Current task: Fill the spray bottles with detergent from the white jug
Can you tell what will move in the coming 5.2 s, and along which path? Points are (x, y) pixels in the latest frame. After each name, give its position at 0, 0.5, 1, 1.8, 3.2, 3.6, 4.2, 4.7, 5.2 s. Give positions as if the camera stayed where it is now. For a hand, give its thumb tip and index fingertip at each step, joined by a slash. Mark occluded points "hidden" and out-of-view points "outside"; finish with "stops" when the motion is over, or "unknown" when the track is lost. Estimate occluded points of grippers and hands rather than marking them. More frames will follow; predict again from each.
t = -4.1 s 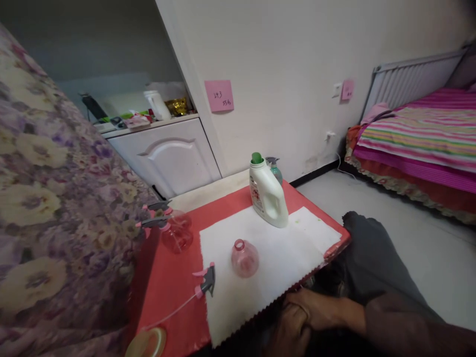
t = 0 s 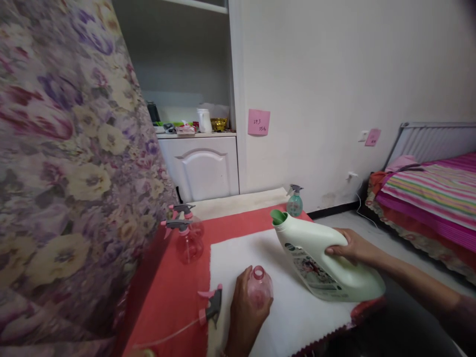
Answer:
white detergent jug with green spout: (325, 260) (324, 260) (323, 261) (323, 263) (341, 291) (339, 292) (335, 287) (330, 278) (328, 274)
round translucent pink bottle: (260, 290) (252, 289) (252, 289) (251, 289) (248, 294) (248, 293) (246, 298) stops
left hand: (261, 296)/(250, 269) (253, 295)/(244, 269) (254, 296)/(244, 269) (252, 295)/(243, 270) (251, 298)/(244, 273) (251, 296)/(244, 272) (251, 286)/(247, 268) (254, 279)/(254, 270) (253, 279)/(255, 272)
right hand: (325, 251)/(320, 243) (324, 251)/(319, 242) (324, 251)/(318, 243) (323, 253)/(318, 244) (327, 273)/(303, 248) (324, 272)/(302, 251) (319, 270)/(297, 252) (315, 264)/(295, 249) (313, 262)/(290, 246)

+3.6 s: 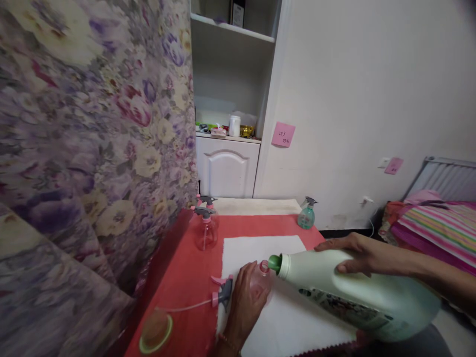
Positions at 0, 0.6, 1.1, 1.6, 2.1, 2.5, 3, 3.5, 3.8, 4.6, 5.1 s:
white detergent jug with green spout: (353, 291) (350, 284) (347, 275) (346, 271) (343, 267) stops
left hand: (262, 287)/(258, 264) (265, 276)/(262, 260) (269, 269)/(269, 263) stops
right hand: (340, 270)/(319, 251) (336, 266)/(315, 251) (333, 260)/(313, 248) (332, 257)/(309, 243) stops

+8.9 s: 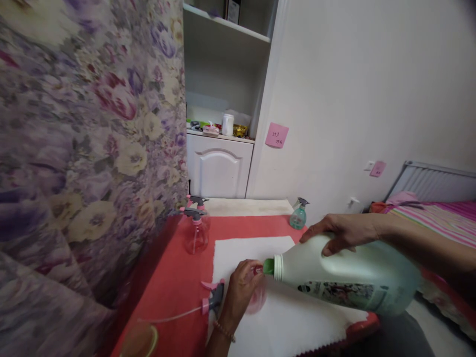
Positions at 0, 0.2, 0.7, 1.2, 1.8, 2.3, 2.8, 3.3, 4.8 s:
white detergent jug with green spout: (341, 270) (342, 270) (341, 270) (341, 270) (342, 270) (340, 278) (323, 268) (283, 222) (285, 224)
round translucent pink bottle: (254, 292) (255, 292) (255, 292) (255, 291) (255, 290) (254, 290) (256, 287) (256, 287) (280, 295)
left hand: (262, 274)/(264, 269) (262, 274)/(264, 269) (262, 273)/(264, 268) (263, 274)/(264, 269) (262, 273)/(264, 268) (260, 273)/(262, 265) (251, 266)/(258, 259) (257, 273)/(257, 263) (281, 311)/(270, 280)
right hand: (329, 259)/(302, 245) (328, 258)/(302, 245) (327, 259)/(302, 245) (327, 259)/(301, 245) (328, 258)/(301, 245) (330, 263)/(307, 248) (323, 247)/(307, 230) (292, 229)/(296, 211) (287, 323)/(280, 269)

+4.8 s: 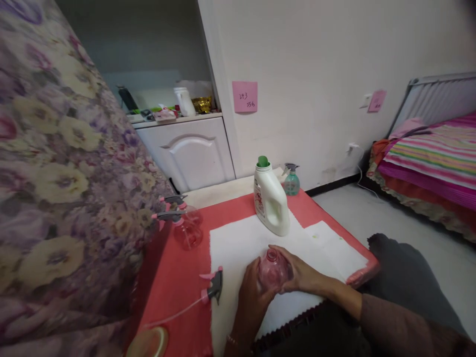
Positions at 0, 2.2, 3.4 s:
round translucent pink bottle: (273, 272) hidden (292, 266)
grey and pink spray head with tube: (214, 285) (256, 239) (279, 245)
left hand: (275, 286)/(263, 260) (276, 247)/(262, 238) (294, 255)/(285, 244)

